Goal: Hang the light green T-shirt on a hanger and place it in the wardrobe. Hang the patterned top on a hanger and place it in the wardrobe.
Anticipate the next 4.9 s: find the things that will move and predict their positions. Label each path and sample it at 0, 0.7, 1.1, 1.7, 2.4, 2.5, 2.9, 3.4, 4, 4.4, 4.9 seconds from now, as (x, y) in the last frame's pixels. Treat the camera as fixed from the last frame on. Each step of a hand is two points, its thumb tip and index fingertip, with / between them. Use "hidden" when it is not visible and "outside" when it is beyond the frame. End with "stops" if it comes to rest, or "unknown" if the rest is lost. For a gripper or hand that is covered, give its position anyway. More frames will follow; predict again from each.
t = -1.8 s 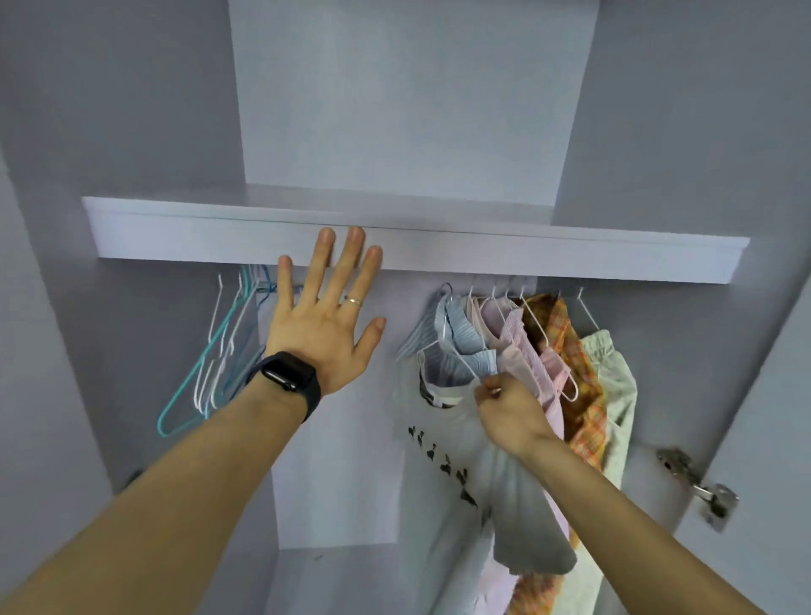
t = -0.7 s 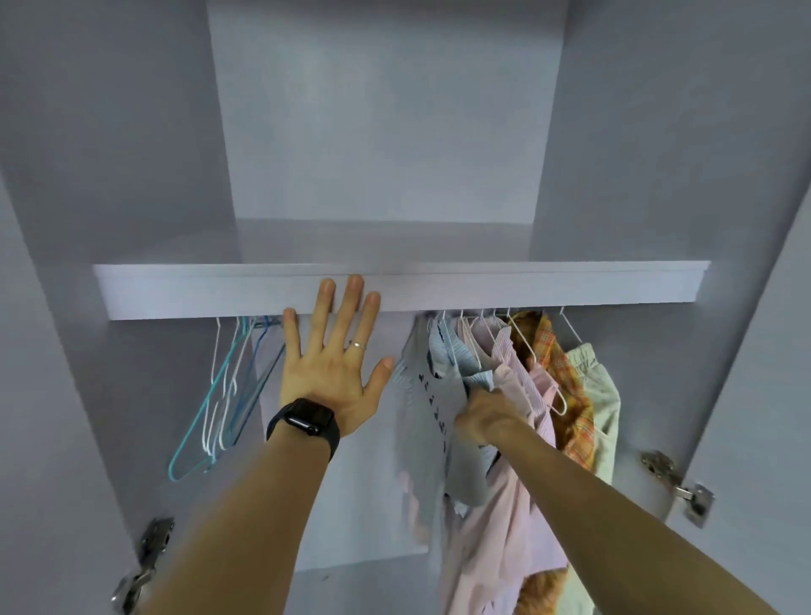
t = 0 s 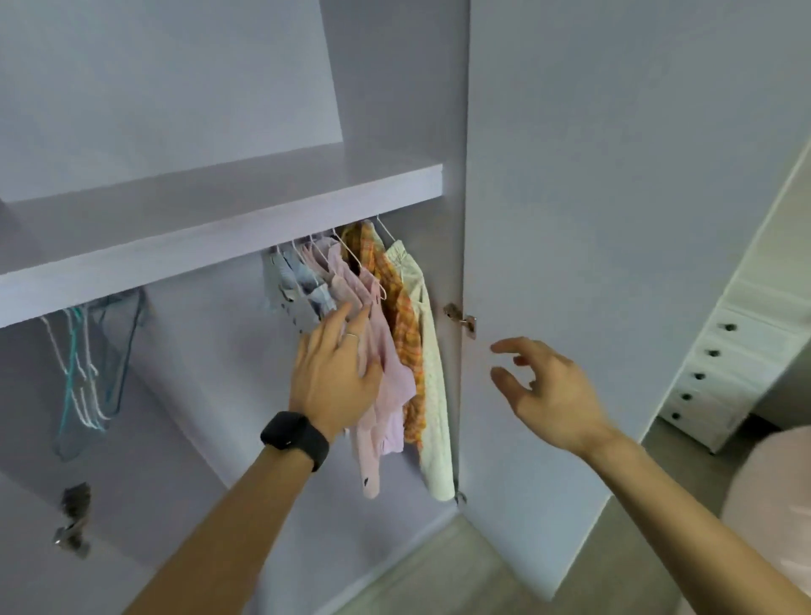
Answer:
left hand: (376, 355)/(363, 309) (733, 581)/(769, 553) outside outside outside outside outside outside unknown
right hand: (495, 370)/(490, 349) outside outside outside outside outside outside unknown

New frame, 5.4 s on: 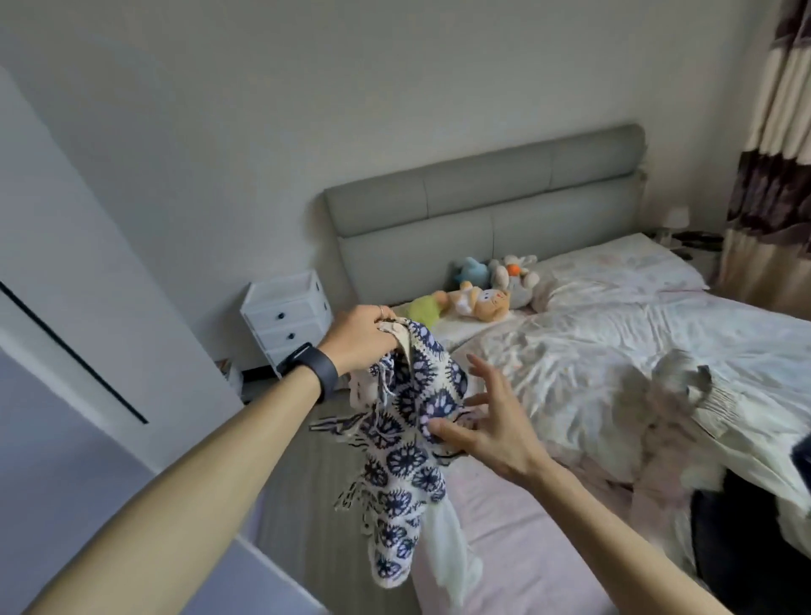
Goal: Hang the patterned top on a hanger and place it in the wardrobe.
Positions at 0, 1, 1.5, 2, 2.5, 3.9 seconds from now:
blue and cream patterned top: (405, 437) outside outside outside outside outside
left hand: (397, 331)/(400, 333) (47, 599)/(46, 599) outside outside outside unknown
right hand: (431, 420)/(465, 358) (216, 502)/(254, 456) outside (17, 594)/(12, 600) outside outside

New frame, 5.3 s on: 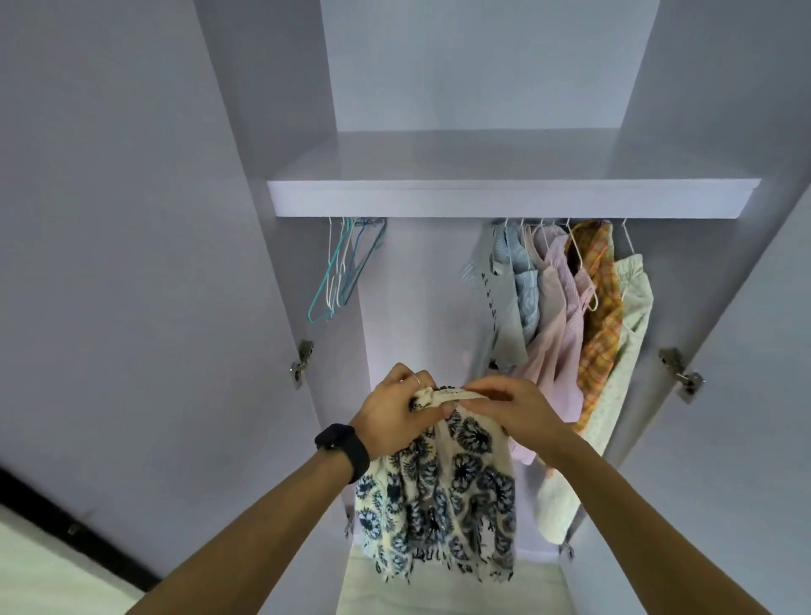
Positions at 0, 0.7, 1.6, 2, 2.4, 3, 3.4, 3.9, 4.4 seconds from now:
blue and cream patterned top: (437, 482) (342, 392) (294, 389) (292, 394) (328, 406) (500, 483) (493, 477) (485, 470) (527, 457)
blue wire hanger: (365, 254) (365, 254) (360, 253) (380, 240) (427, 273) (525, 341) (538, 351) (577, 360) (573, 322)
left hand: (451, 405)/(437, 399) (309, 298)/(313, 256) (278, 297)/(271, 257) (270, 300)/(268, 277) (336, 278)/(333, 285) (465, 342)/(457, 369) (479, 353)/(476, 368) (528, 349)/(505, 367) (537, 340)/(503, 340)
right hand: (463, 402)/(458, 393) (395, 287)/(391, 282) (348, 283)/(347, 290) (384, 246)/(385, 259) (460, 263)/(462, 277) (591, 366)/(613, 393) (590, 390)/(601, 423) (590, 312)/(573, 333) (560, 329)/(583, 352)

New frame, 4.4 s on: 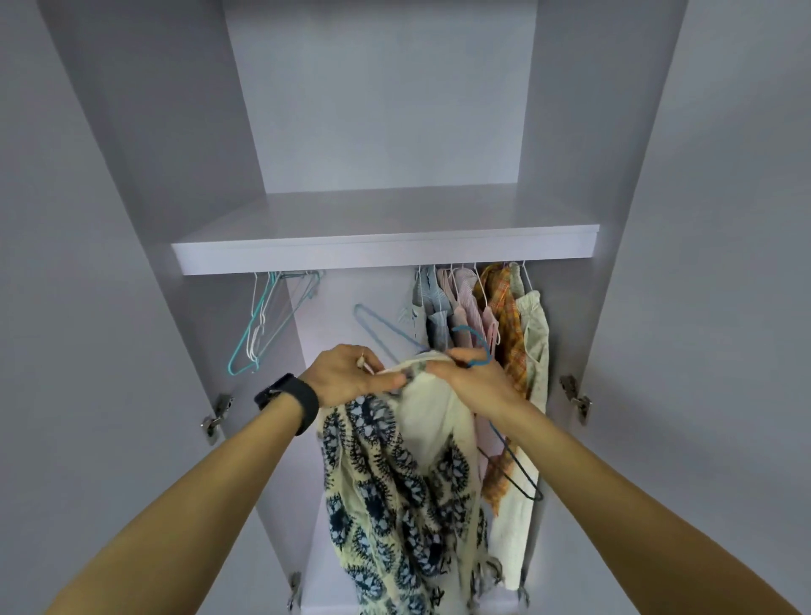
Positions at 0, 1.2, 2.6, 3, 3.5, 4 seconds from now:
blue and cream patterned top: (399, 488) (415, 457) (333, 502) (371, 505) (378, 485) (311, 449)
blue wire hanger: (437, 355) (526, 369) (438, 456) (421, 440) (416, 376) (358, 299)
left hand: (406, 374)/(383, 376) (310, 382)/(299, 376) (372, 391)/(367, 389) (386, 406)/(388, 406) (379, 358)/(383, 348) (300, 291)/(304, 281)
right hand: (427, 363)/(447, 383) (521, 380)/(522, 383) (433, 429)/(435, 457) (405, 408)/(390, 423) (432, 403)/(436, 397) (378, 423)/(381, 437)

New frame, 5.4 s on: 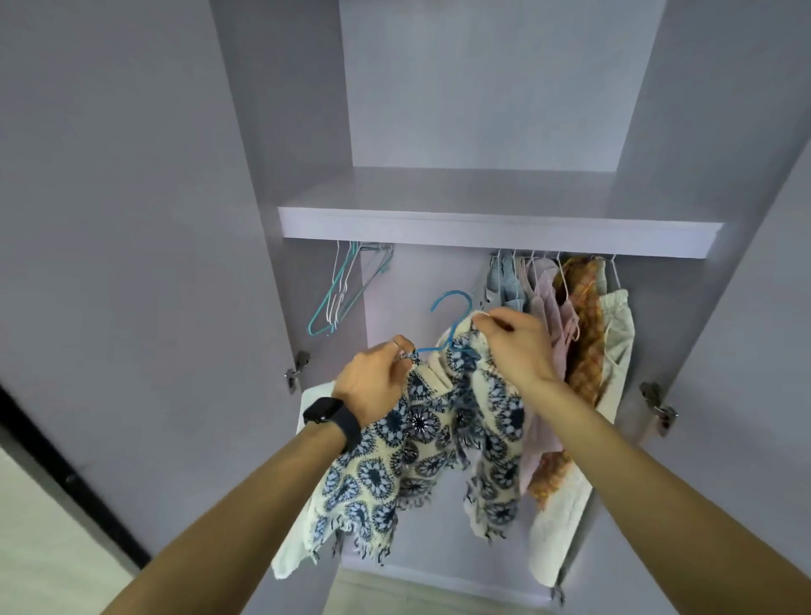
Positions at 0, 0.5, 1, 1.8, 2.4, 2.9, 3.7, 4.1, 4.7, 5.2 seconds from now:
blue and cream patterned top: (412, 437) (413, 420) (431, 466) (431, 450) (428, 485) (431, 485) (435, 481) (436, 473) (463, 449) (431, 416)
blue wire hanger: (446, 351) (445, 338) (443, 358) (443, 372) (434, 392) (437, 397) (442, 393) (436, 383) (456, 358) (449, 335)
left hand: (407, 354)/(411, 346) (401, 335)/(400, 326) (409, 360)/(406, 365) (410, 380)/(408, 369) (411, 389)/(421, 382) (431, 392)/(432, 384) (438, 382)/(441, 378) (428, 372)/(433, 369) (448, 350)/(452, 340) (383, 286)/(398, 261)
right hand: (478, 313)/(471, 318) (472, 340)/(474, 345) (474, 355)/(475, 355) (480, 379)/(472, 355) (463, 400)/(465, 393) (453, 406)/(460, 402) (468, 404)/(465, 395) (486, 404)/(479, 390) (486, 368)/(482, 372) (479, 356)/(475, 366)

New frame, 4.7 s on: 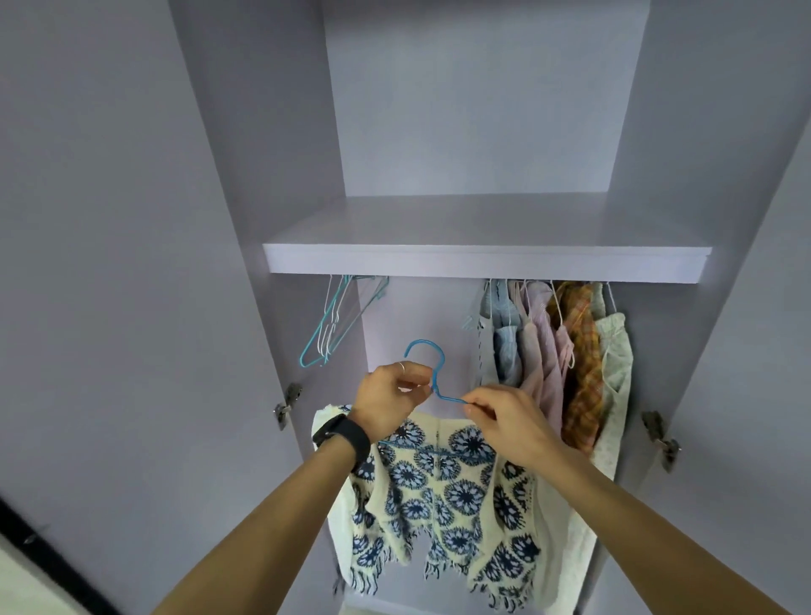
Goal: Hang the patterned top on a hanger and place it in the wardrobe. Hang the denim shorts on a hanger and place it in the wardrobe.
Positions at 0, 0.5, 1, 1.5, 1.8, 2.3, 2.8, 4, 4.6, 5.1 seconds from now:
blue and cream patterned top: (444, 495) (415, 456) (425, 412) (444, 373) (444, 366) (455, 368) (435, 358) hidden hidden hidden
blue wire hanger: (436, 396) (432, 370) (441, 332) (460, 299) (458, 284) (465, 289) hidden hidden hidden hidden
left hand: (427, 388)/(432, 378) (363, 322)/(379, 296) (391, 282)/(393, 248) (391, 276)/(393, 249) (398, 278)/(394, 250) (402, 279)/(395, 249) (396, 299)/(394, 249) outside unknown
right hand: (468, 406)/(464, 410) (464, 391)/(459, 402) (446, 354)/(442, 356) (460, 309)/(462, 316) (458, 290)/(468, 289) (460, 289)/(474, 301) (453, 314)/(457, 324) outside unknown

